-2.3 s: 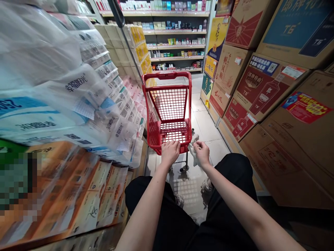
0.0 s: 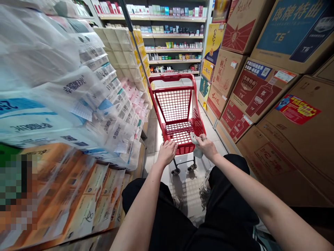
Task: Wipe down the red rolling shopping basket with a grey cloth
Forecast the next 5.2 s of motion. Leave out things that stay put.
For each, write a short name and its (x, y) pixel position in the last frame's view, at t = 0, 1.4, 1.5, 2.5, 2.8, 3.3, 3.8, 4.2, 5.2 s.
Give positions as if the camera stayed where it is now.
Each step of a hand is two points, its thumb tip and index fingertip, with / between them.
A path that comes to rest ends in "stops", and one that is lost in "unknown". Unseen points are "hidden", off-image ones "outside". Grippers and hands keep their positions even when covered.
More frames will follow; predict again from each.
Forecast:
grey cloth: (196, 142) (192, 139) (181, 140) (181, 146) (198, 144) (194, 143) (188, 147) (200, 147) (190, 157)
left hand: (178, 146)/(176, 149) (176, 152)/(175, 135) (177, 152)/(175, 135) (180, 140)/(181, 139) (177, 140)/(178, 141) (178, 139)/(178, 141) (178, 141)/(177, 141) (177, 141)/(177, 141) (13, 196)/outside
right hand: (199, 143)/(196, 139) (194, 143)/(192, 138) (185, 144)/(184, 140) (183, 150)/(182, 143) (202, 142)/(202, 140) (195, 145)/(195, 143) (192, 151)/(188, 149) (203, 149)/(201, 144) (194, 157)/(193, 153)

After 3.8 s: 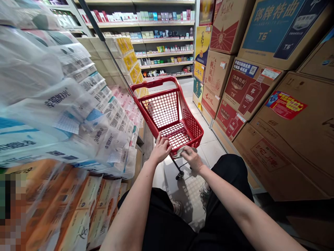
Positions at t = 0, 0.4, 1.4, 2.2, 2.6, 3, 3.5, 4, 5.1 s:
red rolling shopping basket: (169, 121) (169, 120) (169, 125) (166, 126) (167, 124) (166, 123) (164, 124) (161, 126) (165, 128)
grey cloth: (182, 151) (195, 150) (185, 161) (185, 163) (191, 150) (172, 155) (191, 147) (185, 144) (193, 145)
left hand: (172, 146)/(171, 146) (170, 146)/(171, 146) outside (158, 161)/(159, 153) (168, 155)/(168, 151) (166, 154)/(169, 150) (161, 155)/(166, 150) (154, 157)/(160, 150) outside
right hand: (187, 154)/(182, 153) (198, 152)/(196, 146) (189, 161)/(188, 157) (188, 149)/(187, 146) (196, 138)/(196, 136) (175, 155)/(171, 149) (172, 148)/(170, 147) (187, 146)/(185, 143) (174, 155)/(176, 154)

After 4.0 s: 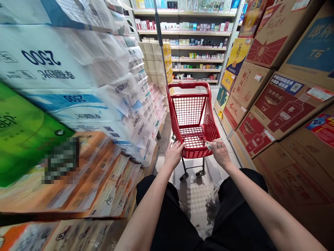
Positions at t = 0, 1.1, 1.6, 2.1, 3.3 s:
grey cloth: (209, 146) (218, 149) (220, 148) (220, 148) (222, 146)
left hand: (181, 150)/(186, 145) (42, 178)/(41, 171) (43, 178)/(41, 172) (112, 171)/(115, 162) (199, 149)/(198, 151)
right hand: (211, 148)/(209, 145) (197, 153)/(199, 153) (199, 151)/(201, 151) (200, 151)/(202, 151) (223, 147)/(220, 145)

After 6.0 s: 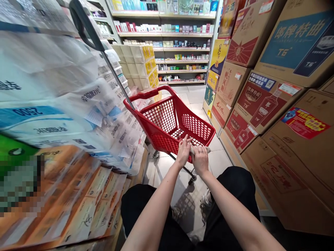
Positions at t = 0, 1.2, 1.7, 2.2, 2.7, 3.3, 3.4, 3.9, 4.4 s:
red rolling shopping basket: (171, 126) (175, 130) (176, 132) (175, 133) (174, 135) (177, 136) stops
grey cloth: (196, 150) (210, 151) (203, 152) (198, 151) (183, 150) (183, 147) (183, 147) (198, 148) (176, 144)
left hand: (189, 144)/(188, 135) (177, 140)/(175, 139) (177, 144)/(174, 143) (163, 139)/(162, 140) (163, 141)/(163, 141) (170, 143)/(168, 143) (170, 143)/(168, 143) (163, 138)/(162, 139) (162, 137)/(160, 139)
right hand: (193, 151)/(193, 147) (198, 150)/(196, 143) (192, 149)/(190, 147) (186, 148)/(185, 147) (187, 151)/(185, 149) (180, 146)/(179, 145) (179, 146)/(177, 144) (198, 149)/(197, 146) (180, 147)/(178, 143)

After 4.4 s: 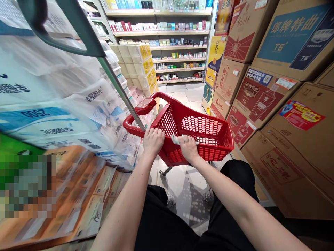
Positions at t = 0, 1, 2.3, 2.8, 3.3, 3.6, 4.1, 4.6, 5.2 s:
grey cloth: (178, 140) (188, 139) (216, 141) (196, 142) (196, 146) (180, 148) (181, 147) (180, 148) (182, 137)
left hand: (165, 134)/(163, 136) (172, 136)/(170, 138) (171, 136)/(168, 137) (171, 137)/(168, 138) (172, 137)/(169, 138) (173, 138)/(171, 138) (176, 138)/(174, 134) stops
right hand: (182, 143)/(180, 139) (191, 143)/(189, 138) (215, 146)/(215, 136) (198, 144)/(193, 142) (187, 147)/(186, 145) (180, 152)/(177, 147) (173, 147)/(172, 145) (179, 150)/(177, 149) (181, 135)/(179, 130)

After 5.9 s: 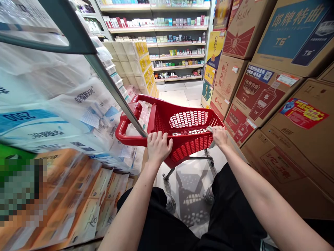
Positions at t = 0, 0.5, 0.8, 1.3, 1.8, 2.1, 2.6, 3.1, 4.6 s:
grey cloth: (211, 132) (189, 138) (195, 137) (162, 142) (185, 147) (209, 139) (163, 134) (201, 134) (168, 139)
left hand: (171, 140)/(169, 137) (160, 142)/(162, 134) (141, 135)/(137, 130) (146, 135)/(143, 134) (146, 135)/(144, 135) (148, 134)/(147, 135) (155, 135)/(153, 133) (155, 135)/(153, 133) (155, 138)/(153, 140)
right hand: (214, 129)/(212, 130) (189, 139)/(186, 134) (194, 138)/(192, 134) (161, 145)/(155, 140) (189, 143)/(184, 139) (213, 137)/(210, 133) (167, 137)/(164, 132) (200, 129)/(198, 128) (171, 143)/(170, 133)

